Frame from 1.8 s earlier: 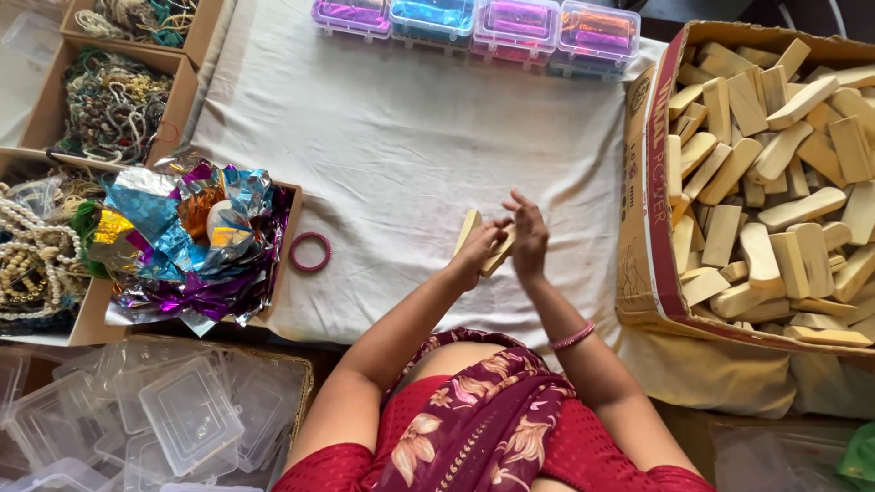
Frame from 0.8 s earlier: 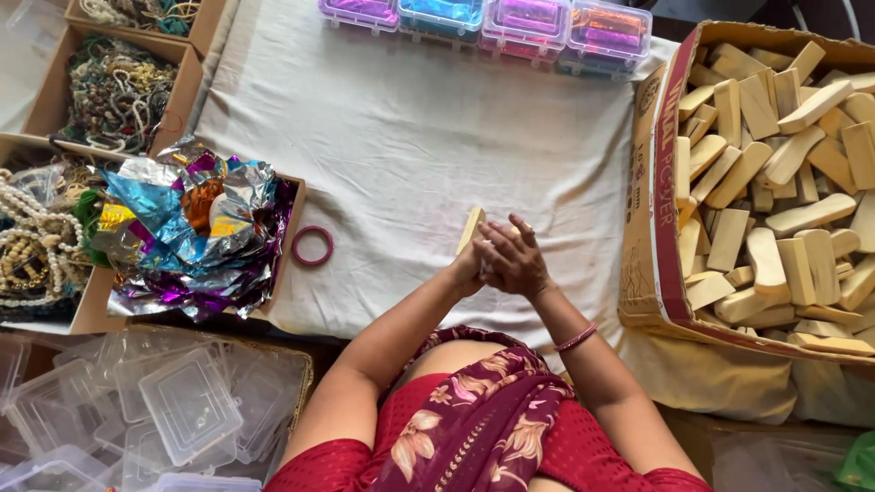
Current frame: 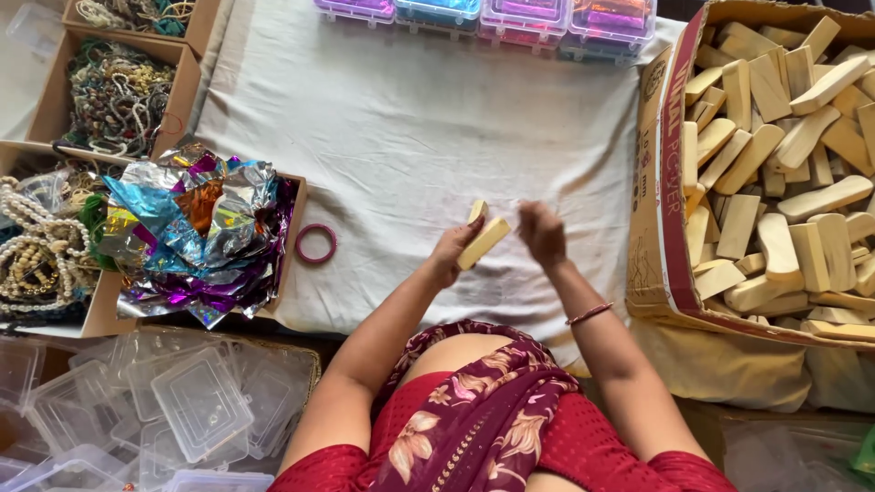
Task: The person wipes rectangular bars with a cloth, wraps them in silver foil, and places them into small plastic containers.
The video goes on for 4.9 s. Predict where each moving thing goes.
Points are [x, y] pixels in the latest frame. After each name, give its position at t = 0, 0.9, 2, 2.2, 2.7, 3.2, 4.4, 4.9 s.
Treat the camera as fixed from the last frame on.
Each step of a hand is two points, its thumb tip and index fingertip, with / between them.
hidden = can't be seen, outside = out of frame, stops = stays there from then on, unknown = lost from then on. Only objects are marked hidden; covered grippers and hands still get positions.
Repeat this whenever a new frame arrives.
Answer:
pale yellow rectangular bar: [483, 243] [492, 233] [503, 243] [490, 253] [495, 250] [503, 240] [508, 230] [507, 224]
pale yellow rectangular bar with dark mark: [474, 215] [474, 215] [474, 215] [474, 215] [474, 215] [474, 215] [474, 215] [475, 234]
small white wiping cloth: hidden [519, 226] [482, 258] [498, 234] [508, 239] [482, 250] [493, 243] [493, 239]
left hand: [479, 220]/[486, 239] [484, 223]/[497, 226] [481, 236]/[494, 239] [486, 236]/[490, 244] [488, 232]/[499, 240] [482, 228]/[489, 243] [504, 250]/[494, 255] [480, 230]/[475, 209]
right hand: [523, 211]/[524, 215] [506, 224]/[507, 204] [480, 279]/[485, 237] [490, 248]/[502, 212] [515, 239]/[516, 220] [496, 253]/[494, 241] [499, 259]/[496, 240] [497, 240]/[491, 228]

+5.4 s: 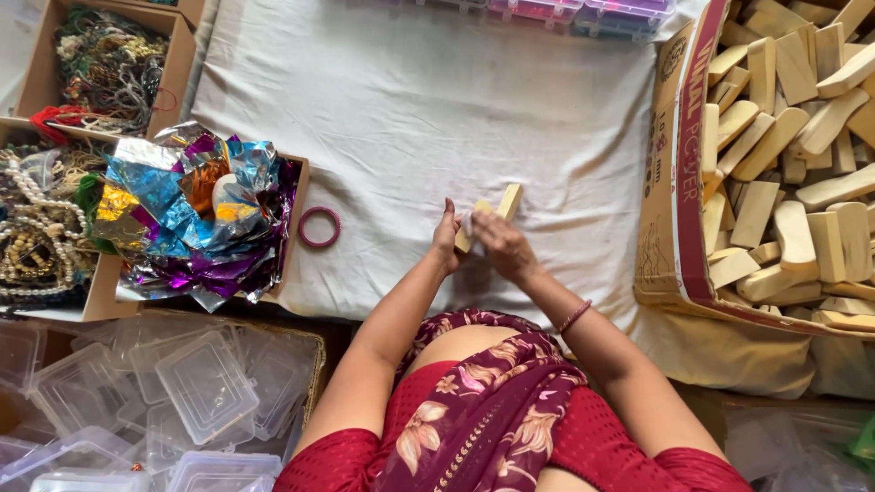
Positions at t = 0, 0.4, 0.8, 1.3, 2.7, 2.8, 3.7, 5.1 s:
pale yellow rectangular bar: [507, 206] [507, 206] [502, 213] [495, 214] [492, 193] [500, 198] hidden hidden
pale yellow rectangular bar with dark mark: [472, 227] [469, 232] [477, 223] [480, 217] [477, 189] [484, 192] hidden hidden
small white wiping cloth: [469, 225] [474, 218] [516, 225] [502, 240] [472, 210] [471, 207] [475, 194] [484, 203]
left hand: [446, 197]/[482, 212] [460, 204]/[481, 212] [476, 210]/[482, 205] [473, 204]/[480, 201] [464, 187]/[483, 182] [471, 189]/[496, 196] [459, 192]/[483, 186] [471, 196]/[489, 194]
right hand: [481, 228]/[473, 219] [484, 226]/[481, 216] [507, 221]/[521, 206] [492, 224]/[502, 217] [468, 232]/[474, 191] [463, 251]/[465, 204] [462, 231]/[473, 183] [469, 234]/[481, 189]

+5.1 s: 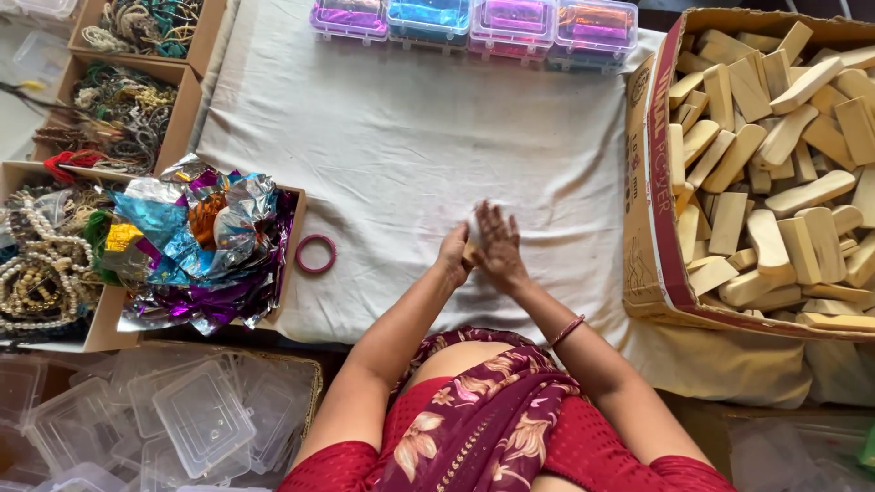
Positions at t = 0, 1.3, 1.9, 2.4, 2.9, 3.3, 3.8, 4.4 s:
small white wiping cloth: [477, 225] [503, 224] [482, 233] [476, 244] [487, 220] [486, 223] [477, 245] [477, 239]
right hand: [464, 256]/[473, 213] [509, 221]/[503, 211] [489, 237]/[481, 229] [482, 251]/[476, 241] [489, 232]/[487, 228] [500, 226]/[495, 219] [477, 258]/[466, 249] [483, 250]/[477, 243]

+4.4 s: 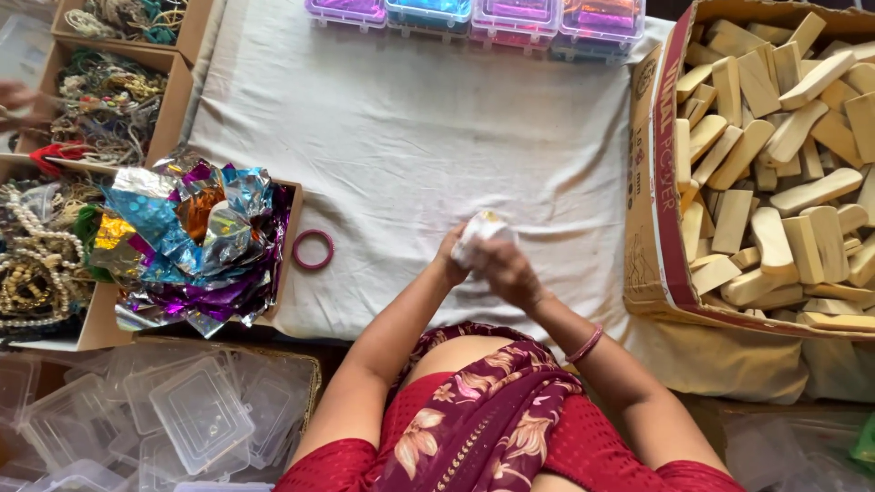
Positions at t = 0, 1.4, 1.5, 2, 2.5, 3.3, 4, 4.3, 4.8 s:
pale yellow rectangular bar: [488, 253] [488, 253] [488, 253] hidden hidden [485, 249] [496, 235] [494, 223] [516, 218]
small white wiping cloth: [479, 235] [497, 212] [498, 214] [496, 218] [500, 216] [496, 219] [510, 228] [498, 243] [513, 233]
left hand: [468, 221]/[490, 224] [470, 218]/[482, 218] [460, 212]/[470, 208] [473, 210]/[489, 213] [479, 217]/[493, 217] [473, 219]/[491, 215] [502, 223]/[504, 213] [488, 214]/[487, 211] [485, 231]/[473, 206]
right hand: [484, 246]/[478, 239] [500, 224]/[489, 214] [505, 223]/[501, 205] [472, 249]/[490, 206] [498, 229]/[501, 202] [497, 231]/[500, 209] [515, 216]/[515, 196] [495, 242]/[499, 226] [515, 236]/[519, 220]

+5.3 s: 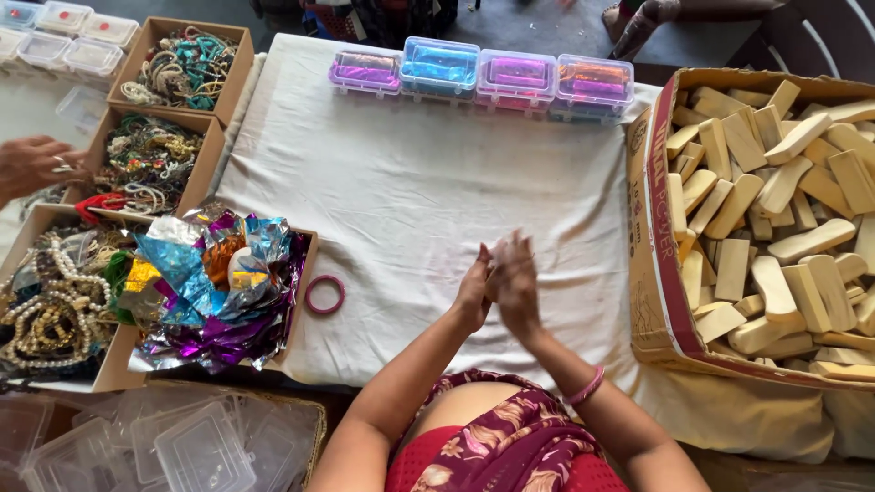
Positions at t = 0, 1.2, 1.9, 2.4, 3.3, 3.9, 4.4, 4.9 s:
pale yellow rectangular bar with dark mark: hidden [488, 248] [485, 273] [481, 257] [477, 265] [476, 269] [475, 257] [475, 257]
small white wiping cloth: [500, 256] [478, 262] [508, 248] [465, 276] [478, 263] [506, 262] [489, 269] [474, 258]
left hand: [480, 246]/[504, 247] [455, 237]/[488, 237] [483, 261]/[495, 259] [463, 256]/[483, 247] [475, 275]/[495, 272] [475, 268]/[465, 246] [471, 255]/[487, 252] [471, 256]/[486, 248]
right hand: [504, 266]/[510, 236] [477, 282]/[473, 257] [506, 253]/[506, 229] [458, 318]/[461, 265] [473, 279]/[479, 245] [484, 291]/[501, 250] [483, 282]/[488, 259] [472, 282]/[470, 254]

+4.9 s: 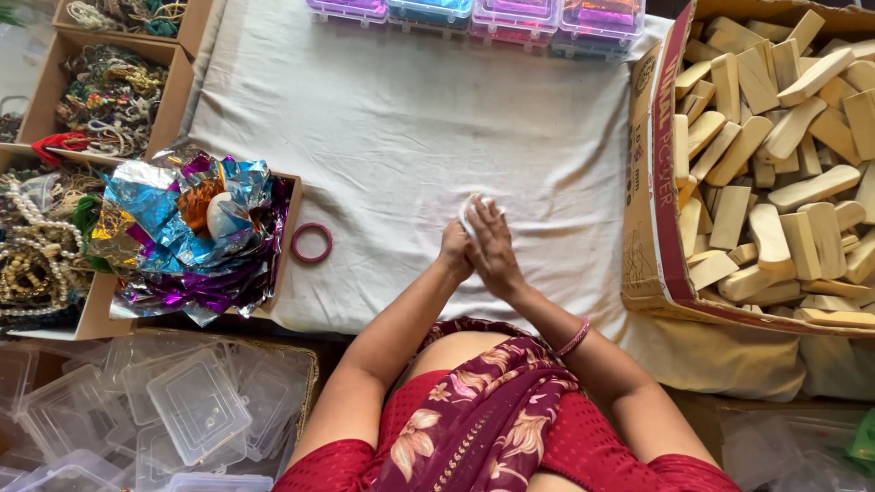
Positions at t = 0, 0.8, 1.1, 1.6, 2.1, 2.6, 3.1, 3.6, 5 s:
pale yellow rectangular bar: hidden [487, 231] [486, 247] [487, 244] [498, 237] [497, 241] [490, 252] [488, 248] hidden
small white wiping cloth: [473, 213] [515, 199] [504, 210] [505, 205] [518, 204] [520, 205] [502, 215] [512, 228] [491, 228]
left hand: [470, 211]/[485, 203] [483, 214]/[490, 203] [488, 223]/[499, 215] [489, 217]/[498, 219] [503, 224]/[509, 218] [498, 226]/[506, 227] [498, 223]/[505, 232] [487, 231]/[479, 205] [456, 211]/[470, 214]
right hand: [471, 238]/[469, 209] [524, 204]/[522, 195] [491, 235]/[500, 197] [507, 210]/[503, 200] [521, 207]/[515, 206] [528, 209]/[522, 213] [511, 214]/[505, 210] [504, 231]/[503, 224] [482, 236]/[505, 193]

